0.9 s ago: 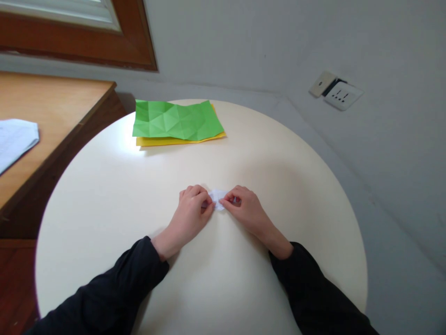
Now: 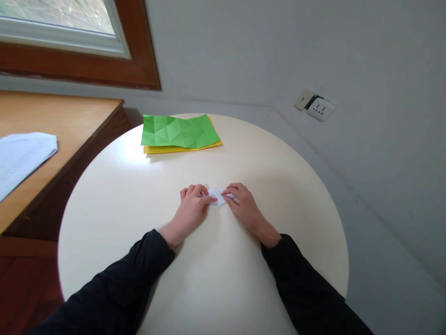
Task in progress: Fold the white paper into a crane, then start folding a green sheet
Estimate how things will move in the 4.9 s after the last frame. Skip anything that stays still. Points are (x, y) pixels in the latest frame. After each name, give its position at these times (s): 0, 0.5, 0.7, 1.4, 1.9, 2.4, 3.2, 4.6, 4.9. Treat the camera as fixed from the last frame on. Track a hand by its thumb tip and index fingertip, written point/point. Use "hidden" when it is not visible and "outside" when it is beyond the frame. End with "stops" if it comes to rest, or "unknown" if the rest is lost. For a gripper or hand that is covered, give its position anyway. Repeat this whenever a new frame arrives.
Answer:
folded white paper: (217, 196) (215, 196) (215, 196) (214, 197) (214, 197) (214, 197) (214, 197) (212, 204) (213, 205)
left hand: (205, 200)/(216, 202) (203, 210)/(215, 202) (205, 218)/(214, 202) (213, 218)/(221, 204) (212, 218)/(220, 204) (216, 220)/(217, 203) (214, 218)/(219, 206) (208, 202)/(212, 199) (206, 205)/(213, 203)

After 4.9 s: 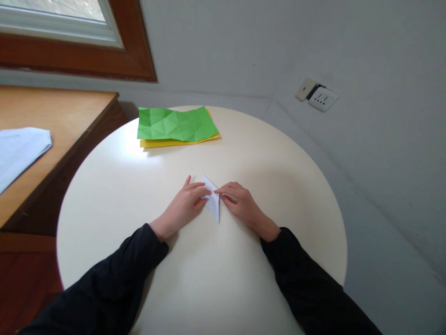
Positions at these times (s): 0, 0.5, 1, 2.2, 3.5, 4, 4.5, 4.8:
left hand: (205, 198)/(211, 196) (208, 198)/(215, 198) (207, 205)/(216, 197) (204, 207)/(216, 202) (206, 207)/(213, 203) (209, 207)/(213, 203) (206, 208)/(214, 204) (203, 207)/(216, 201)
right hand: (224, 195)/(212, 195) (216, 199)/(210, 202) (222, 201)/(211, 202) (214, 205)/(214, 209) (213, 201)/(214, 205) stops

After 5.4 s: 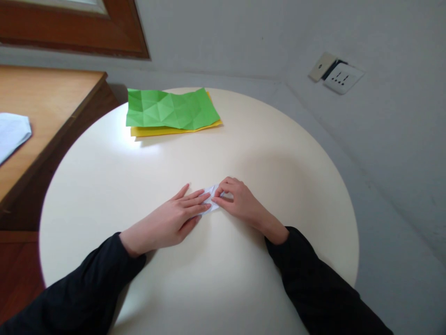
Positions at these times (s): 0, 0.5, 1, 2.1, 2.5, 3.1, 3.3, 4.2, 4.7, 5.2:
left hand: (196, 215)/(213, 208) (199, 217)/(216, 204) (199, 218)/(215, 203) (206, 220)/(217, 204) (204, 217)/(216, 206) (206, 214)/(217, 206) (209, 214)/(219, 200) (210, 209)/(216, 200) (207, 206)/(214, 196) (204, 194)/(207, 196)
right hand: (214, 197)/(216, 201) (217, 196)/(218, 200) (217, 197)/(218, 201) (216, 197)/(219, 200) (217, 196)/(221, 199) (218, 192)/(220, 196) (217, 193)/(220, 197) (230, 189)/(223, 188) (215, 199)/(205, 192) (215, 190)/(209, 187)

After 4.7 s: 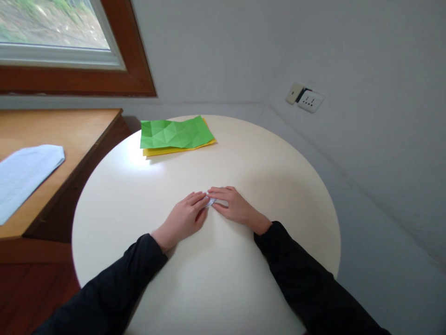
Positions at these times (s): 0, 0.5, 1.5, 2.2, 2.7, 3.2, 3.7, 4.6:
left hand: (206, 209)/(212, 200) (203, 198)/(206, 200) (208, 212)/(212, 213) (204, 210)/(208, 211) (202, 209)/(206, 209) (199, 206)/(204, 208) (200, 208)/(202, 210) (197, 204)/(198, 207)
right hand: (213, 203)/(205, 197) (213, 194)/(207, 192) (214, 197)/(210, 193) (211, 212)/(208, 208) (214, 207)/(207, 207) (213, 211)/(208, 207) (210, 205)/(210, 210) (212, 201)/(211, 204)

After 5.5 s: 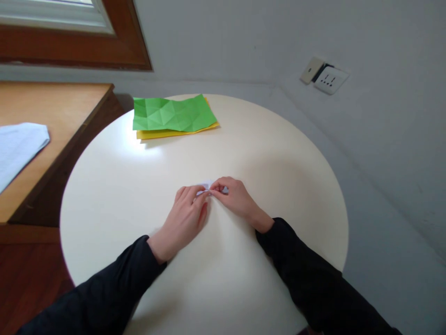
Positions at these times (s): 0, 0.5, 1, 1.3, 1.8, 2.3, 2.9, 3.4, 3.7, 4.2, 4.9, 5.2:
left hand: (204, 202)/(211, 195) (208, 207)/(214, 196) (208, 208)/(217, 192) (208, 208)/(213, 193) (208, 208)/(213, 192) (208, 208)/(213, 193) (203, 199)/(211, 195) (208, 200)/(206, 195) (201, 201)/(204, 195) (198, 194)/(203, 197) (195, 196)/(199, 199) (194, 195)/(196, 200)
right hand: (212, 191)/(211, 194) (218, 189)/(212, 188) (219, 191)/(214, 195) (220, 189)/(215, 186) (219, 190)/(212, 191) (218, 191)/(207, 190) (217, 191)/(207, 191) (213, 201)/(204, 195) (214, 200)/(204, 194) (207, 193)/(203, 194) (202, 192)/(201, 197) (200, 188)/(204, 192)

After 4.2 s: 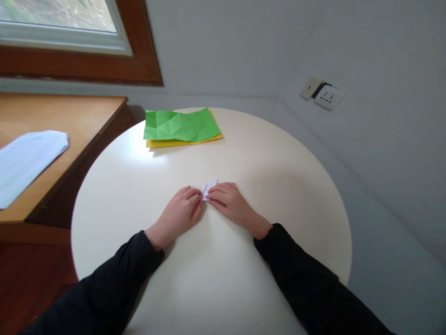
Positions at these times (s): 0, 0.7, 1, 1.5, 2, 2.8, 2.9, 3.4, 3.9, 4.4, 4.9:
left hand: (201, 202)/(205, 204) (198, 203)/(202, 206) (197, 203)/(198, 207) (195, 203)/(194, 209) (195, 205)/(193, 210) (197, 201)/(195, 205) (197, 201)/(195, 206) (197, 201)/(193, 207) (196, 199)/(201, 201) (196, 205)/(204, 207) (194, 208)/(206, 203)

